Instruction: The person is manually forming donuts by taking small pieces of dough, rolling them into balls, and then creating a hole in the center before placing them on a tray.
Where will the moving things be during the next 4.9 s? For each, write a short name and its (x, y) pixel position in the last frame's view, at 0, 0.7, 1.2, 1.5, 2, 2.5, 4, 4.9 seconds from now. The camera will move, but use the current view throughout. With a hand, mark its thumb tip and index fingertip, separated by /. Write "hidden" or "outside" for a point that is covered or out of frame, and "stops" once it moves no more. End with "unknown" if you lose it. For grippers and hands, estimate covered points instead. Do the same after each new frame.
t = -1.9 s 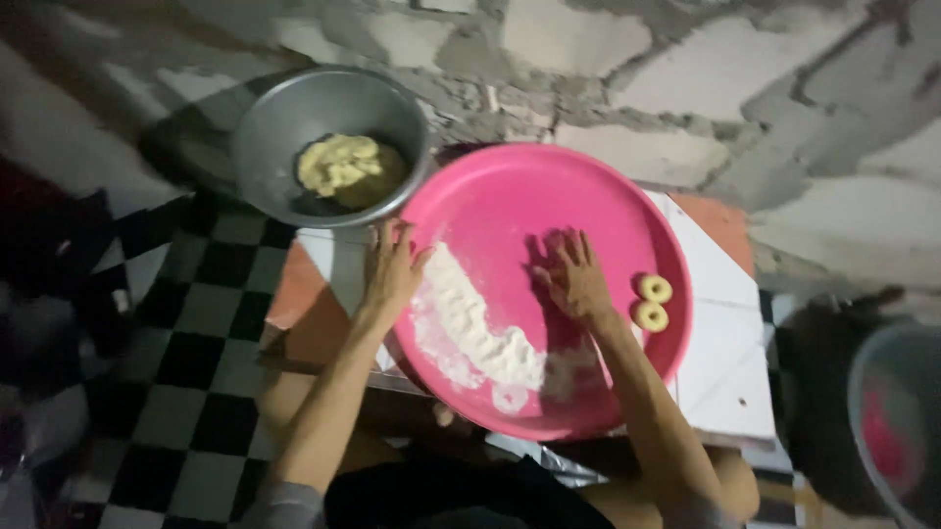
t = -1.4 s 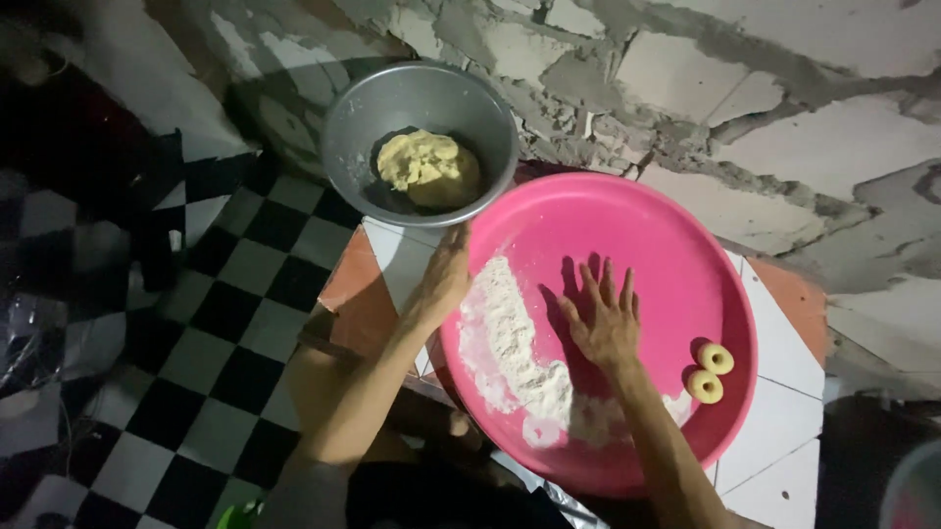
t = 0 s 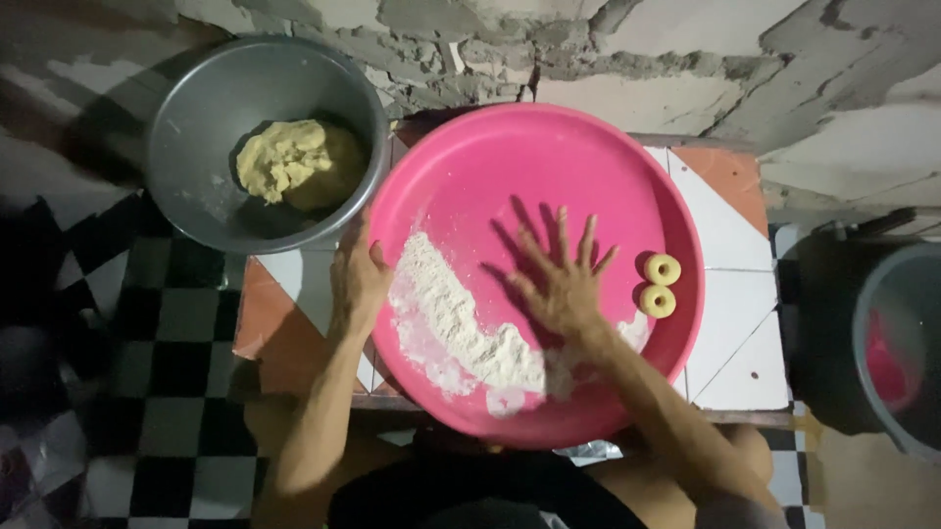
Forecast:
right hand: (479, 276)/(490, 221) (464, 271)/(469, 222) (466, 267)/(472, 218) (508, 281)/(506, 238) (517, 267)/(521, 221) (503, 269)/(516, 216) (498, 279)/(502, 229) (511, 255)/(523, 205)

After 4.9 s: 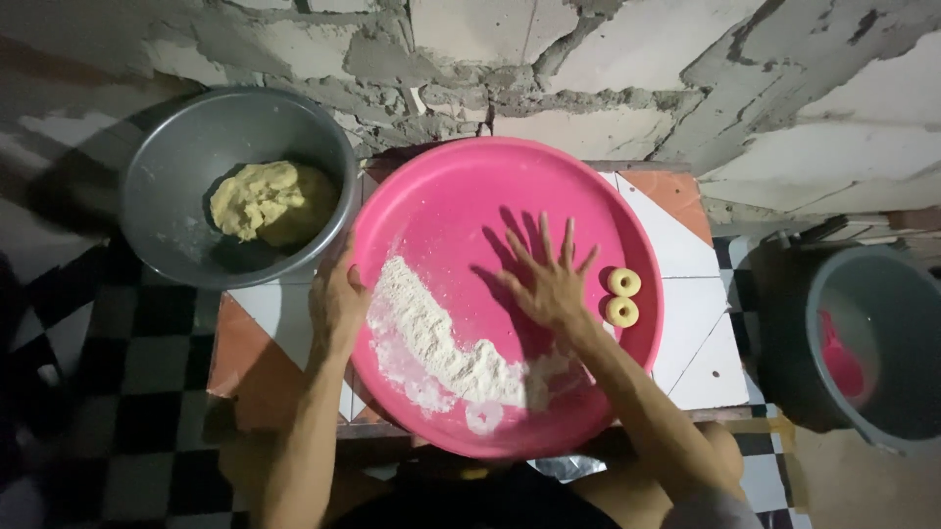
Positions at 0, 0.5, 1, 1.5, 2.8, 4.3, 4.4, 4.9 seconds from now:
right hand: (481, 275)/(489, 227) (481, 279)/(484, 235) (482, 289)/(486, 249) (488, 288)/(492, 243) (467, 269)/(468, 227) (479, 284)/(486, 236) (454, 313)/(456, 260) (442, 314)/(440, 259)

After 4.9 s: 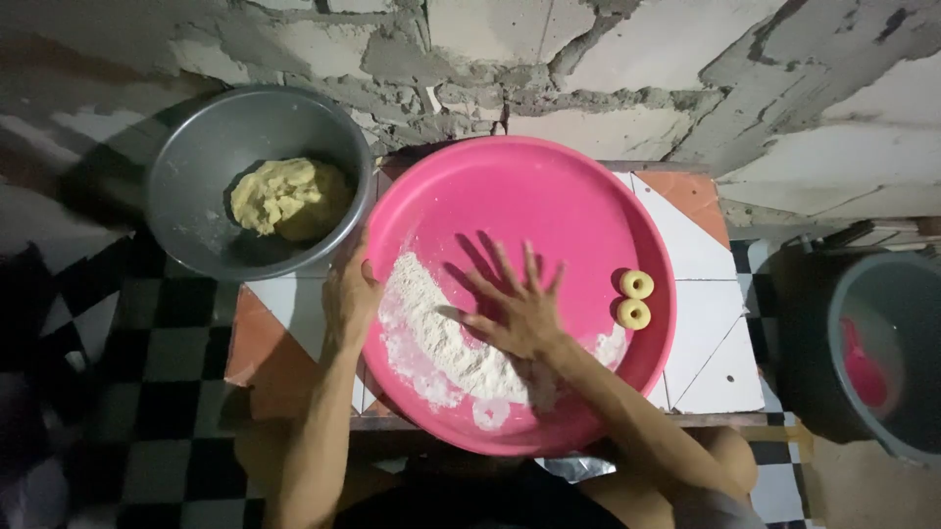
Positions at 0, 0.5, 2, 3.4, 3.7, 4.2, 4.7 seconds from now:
left hand: (372, 261)/(371, 235) (371, 258)/(372, 234) (543, 283)/(536, 242) (579, 270)/(558, 217) (597, 311)/(580, 253) (593, 294)/(573, 237) (567, 265)/(550, 222)
right hand: (453, 310)/(452, 254) (442, 305)/(440, 253) (640, 311)/(663, 277) (653, 310)/(687, 280) stops

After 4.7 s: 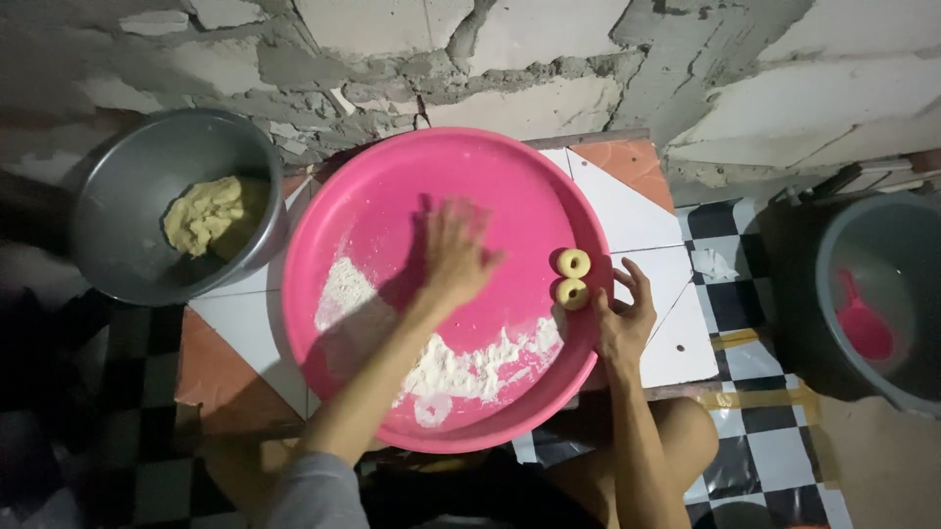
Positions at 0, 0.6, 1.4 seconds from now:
left hand: (509, 253)/(490, 212) (463, 278)/(453, 240) (473, 257)/(454, 219)

